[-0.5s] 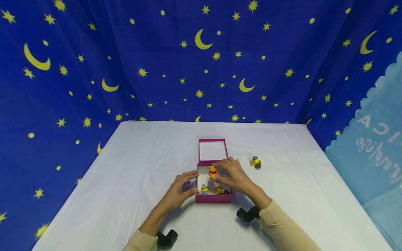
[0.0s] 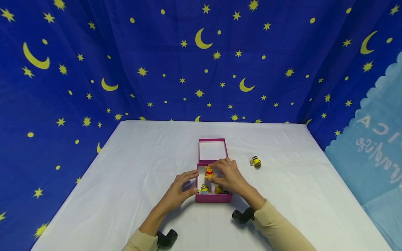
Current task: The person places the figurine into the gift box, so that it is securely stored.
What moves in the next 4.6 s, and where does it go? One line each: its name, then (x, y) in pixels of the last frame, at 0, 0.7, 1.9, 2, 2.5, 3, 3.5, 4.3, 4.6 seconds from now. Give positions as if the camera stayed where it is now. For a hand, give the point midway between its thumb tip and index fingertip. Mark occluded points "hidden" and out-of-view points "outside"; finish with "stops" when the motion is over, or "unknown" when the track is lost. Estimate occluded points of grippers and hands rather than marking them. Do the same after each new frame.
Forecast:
Winnie the Pooh figurine: (209, 173) (206, 175) (205, 175) (204, 175) (204, 177) stops
right hand: (207, 173) (203, 176) (202, 176) (202, 176) (202, 178) (202, 178) (203, 178) (210, 171) (218, 167)

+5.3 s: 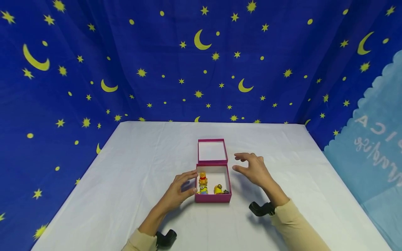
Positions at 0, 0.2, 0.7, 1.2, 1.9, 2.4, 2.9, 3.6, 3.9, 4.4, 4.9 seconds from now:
right hand: (232, 161) (236, 160) (244, 159) (250, 158) (255, 160) (254, 160) (254, 161) (255, 162) (255, 162) (253, 162) (250, 161)

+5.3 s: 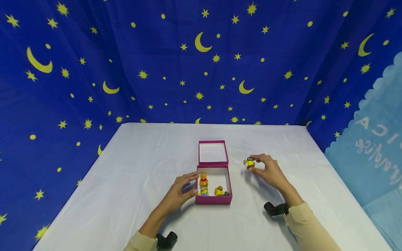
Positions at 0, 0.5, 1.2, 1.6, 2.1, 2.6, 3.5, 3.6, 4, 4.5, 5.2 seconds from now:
yellow minion figurine with dark goggles: (250, 164) (248, 165) (243, 168) (237, 170) (231, 172) (226, 173) (219, 174) (219, 174) (218, 176) stops
right hand: (248, 163) (246, 165) (241, 168) (236, 171) (229, 173) (223, 173) (218, 174) (217, 174) (216, 176) (214, 177) (213, 178)

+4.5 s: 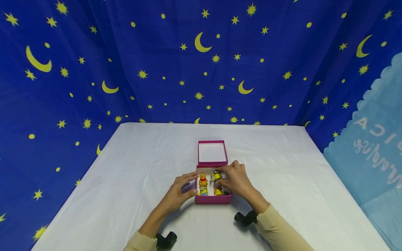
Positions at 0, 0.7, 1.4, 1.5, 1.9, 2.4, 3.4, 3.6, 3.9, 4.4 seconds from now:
left hand: (197, 184) (196, 185) (197, 185) (197, 185) (197, 185) (197, 184) (193, 169) (192, 165) (192, 157) (192, 152)
right hand: (214, 177) (213, 178) (213, 180) (213, 180) (213, 180) (213, 179) (225, 159) (227, 156) (227, 154) (227, 151)

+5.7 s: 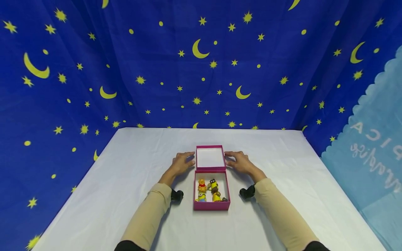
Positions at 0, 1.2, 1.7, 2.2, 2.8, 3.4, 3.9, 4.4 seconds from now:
magenta gift box lid: (210, 158) (210, 154) (210, 149) (211, 147) (211, 150) (212, 151) (212, 151) (212, 157)
left hand: (193, 157) (194, 155) (193, 150) (193, 148) (192, 153) (194, 155) (193, 158) (192, 163)
right hand: (224, 158) (224, 156) (224, 151) (226, 150) (227, 154) (227, 158) (228, 161) (228, 163)

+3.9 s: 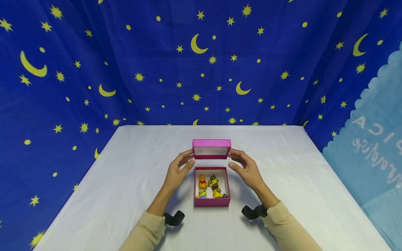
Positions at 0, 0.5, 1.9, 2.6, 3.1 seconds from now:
magenta gift box lid: (212, 149) (211, 154) (211, 175) (212, 181) (211, 183)
left hand: (192, 155) (192, 160) (192, 182) (193, 187) (193, 188)
right hand: (228, 158) (228, 160) (228, 183) (227, 189) (227, 191)

